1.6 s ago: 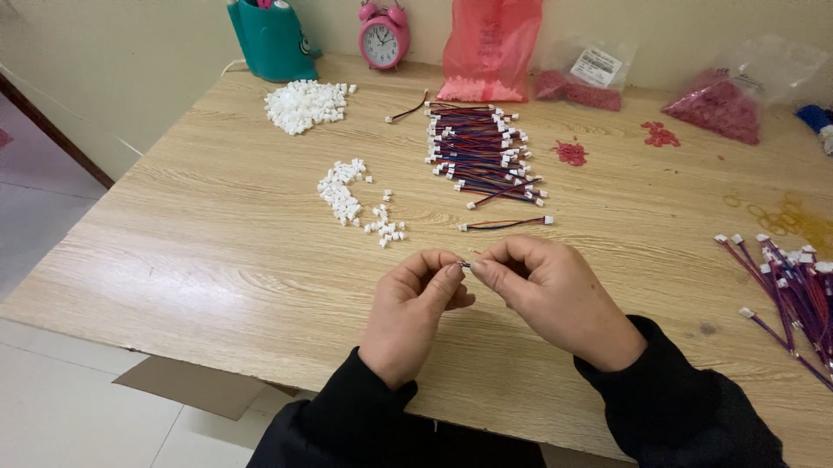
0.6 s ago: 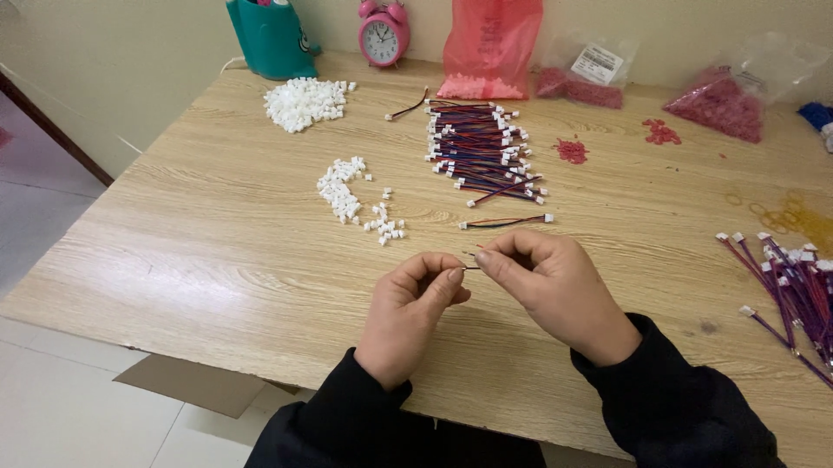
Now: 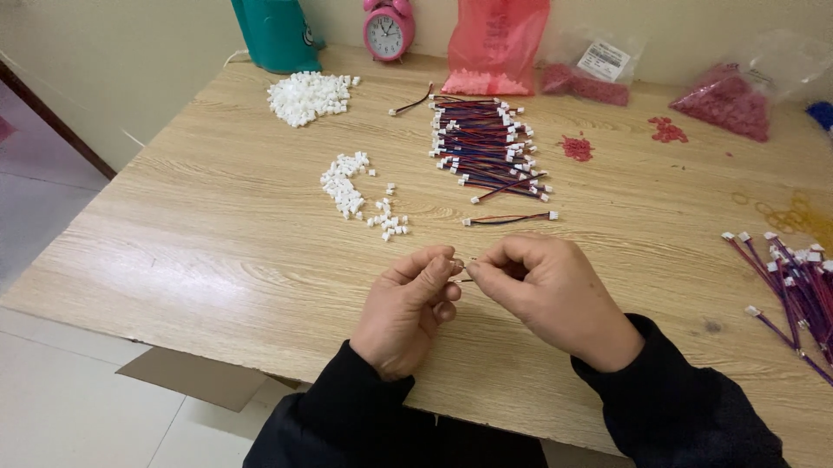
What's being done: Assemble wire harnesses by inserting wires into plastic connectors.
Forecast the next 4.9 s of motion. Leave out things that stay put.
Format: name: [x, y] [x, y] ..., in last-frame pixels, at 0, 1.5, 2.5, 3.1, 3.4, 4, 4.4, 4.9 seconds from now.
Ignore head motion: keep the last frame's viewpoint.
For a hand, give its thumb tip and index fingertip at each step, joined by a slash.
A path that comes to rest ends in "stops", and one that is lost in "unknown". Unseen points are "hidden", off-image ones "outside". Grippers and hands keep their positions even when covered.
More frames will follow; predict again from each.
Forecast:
right hand: [475, 273]/[476, 279] [477, 267]/[481, 276] [484, 269]/[483, 279] [481, 269]/[483, 278] [483, 270]/[486, 276] [479, 268]/[472, 272] [477, 275]/[472, 274] [485, 266]/[491, 272]

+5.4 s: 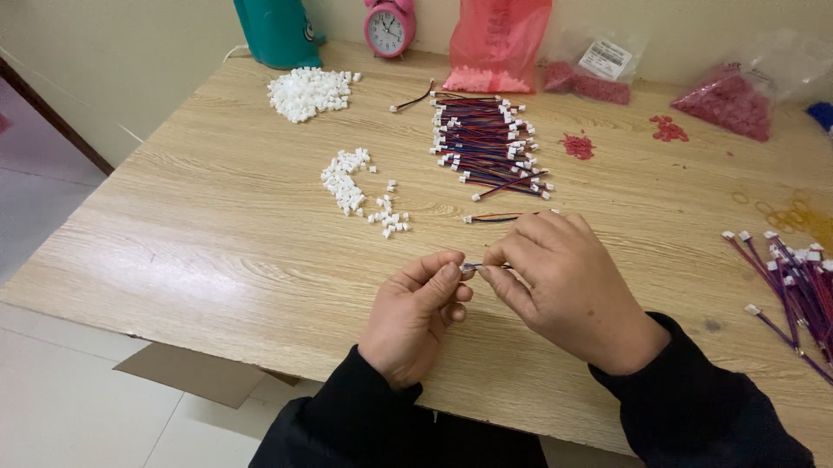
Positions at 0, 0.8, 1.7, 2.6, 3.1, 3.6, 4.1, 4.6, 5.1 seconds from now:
small white plastic connector: [463, 268] [465, 268] [391, 187] [394, 167] [394, 168] [395, 170] stops
red, blue and black wire harness: [489, 266] [484, 265] [403, 183] [415, 158] [417, 159] [416, 162] [413, 165] stops
left hand: [454, 270]/[459, 259] [455, 270]/[459, 260] [381, 186]/[388, 178] [383, 166]/[389, 160] [382, 169]/[388, 162] [383, 170]/[389, 164] stops
right hand: [483, 269]/[498, 269] [482, 272]/[502, 270] [392, 195]/[400, 200] [405, 156]/[409, 161] [405, 159]/[411, 162] [407, 160]/[415, 166] [406, 162]/[416, 169] [408, 160]/[419, 171] [410, 161]/[424, 170]

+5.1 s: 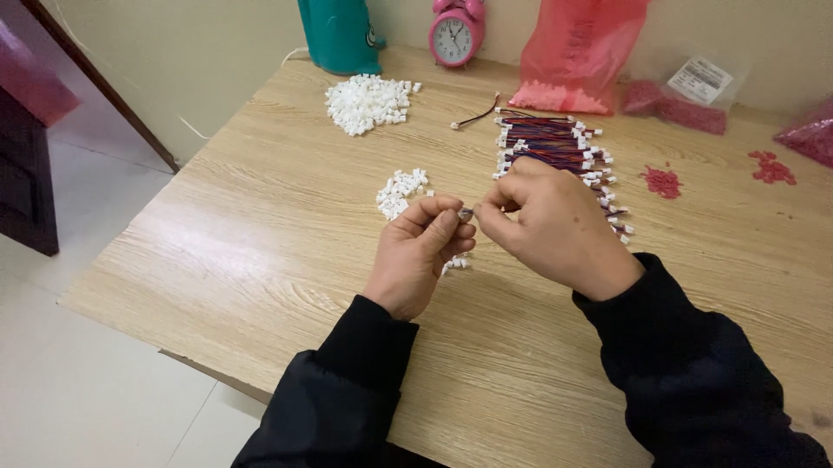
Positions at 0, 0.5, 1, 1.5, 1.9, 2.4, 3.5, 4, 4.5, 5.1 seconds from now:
small white plastic connector: [463, 214] [462, 215] [456, 212] [447, 207] [442, 206] [435, 202] [455, 212] [449, 211] [453, 212] [456, 217]
red, blue and black wire harness: [484, 213] [483, 214] [479, 208] [470, 206] [492, 202] [491, 197] [496, 225] [484, 221] [494, 217] [490, 217]
left hand: [451, 213]/[457, 206] [451, 215]/[456, 208] [447, 212]/[452, 205] [436, 205]/[443, 197] [435, 206]/[440, 196] [424, 207]/[429, 196] [445, 211]/[457, 205] [442, 211]/[450, 202] [444, 212]/[455, 203] [447, 215]/[452, 201]
right hand: [483, 206]/[497, 216] [483, 209]/[496, 220] [485, 197]/[479, 211] [475, 200]/[460, 195] [513, 170]/[494, 160] [535, 194]/[526, 203] [520, 222]/[503, 230] [473, 232]/[466, 210] [463, 224]/[471, 225] [484, 213]/[492, 221]

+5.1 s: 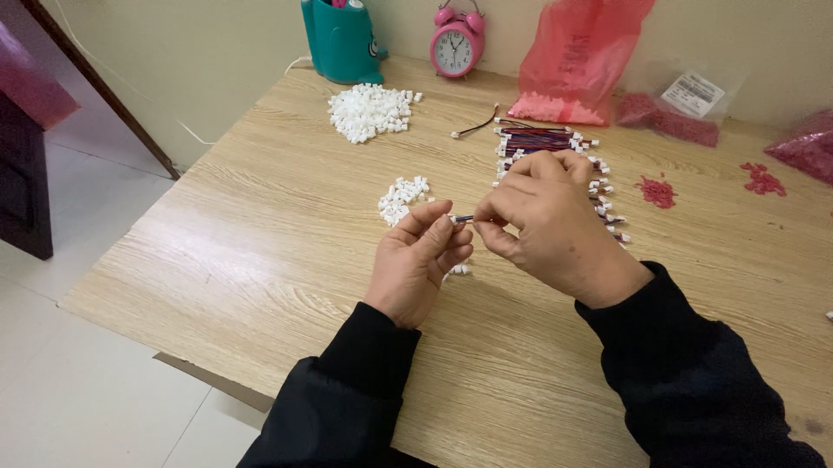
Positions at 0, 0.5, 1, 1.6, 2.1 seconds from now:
right hand: [481, 217]/[488, 225] [479, 222]/[486, 226] [482, 219]/[489, 224] [477, 219]/[487, 228] [479, 221]/[486, 207]

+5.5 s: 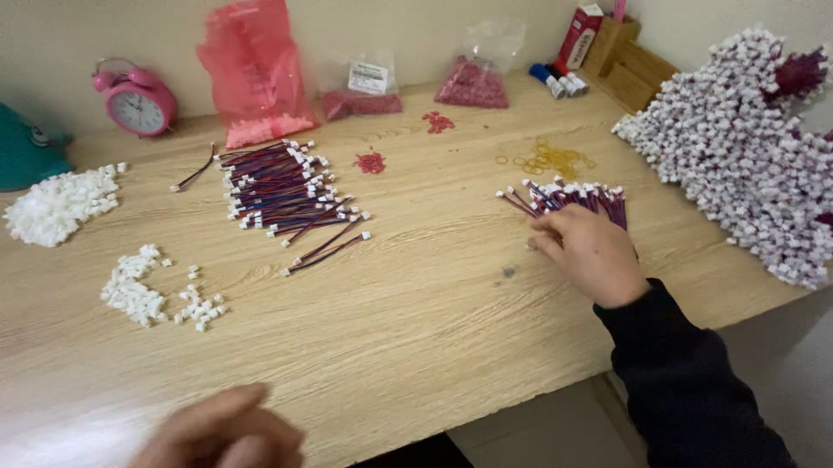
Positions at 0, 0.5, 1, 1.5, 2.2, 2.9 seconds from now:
red, blue and black wire harness: [553, 254] [576, 224] [601, 193] [399, 286] [293, 315] [276, 322]
left hand: [279, 435]/[282, 393] [337, 421]/[342, 387] [361, 424]/[364, 380] [389, 312]/[393, 270] [285, 335]/[290, 321] [235, 350]/[236, 366]
right hand: [535, 241]/[536, 228] [501, 203]/[505, 215] [595, 165]/[592, 184] [403, 291]/[395, 296] [302, 312]/[291, 305] [302, 294]/[291, 268]

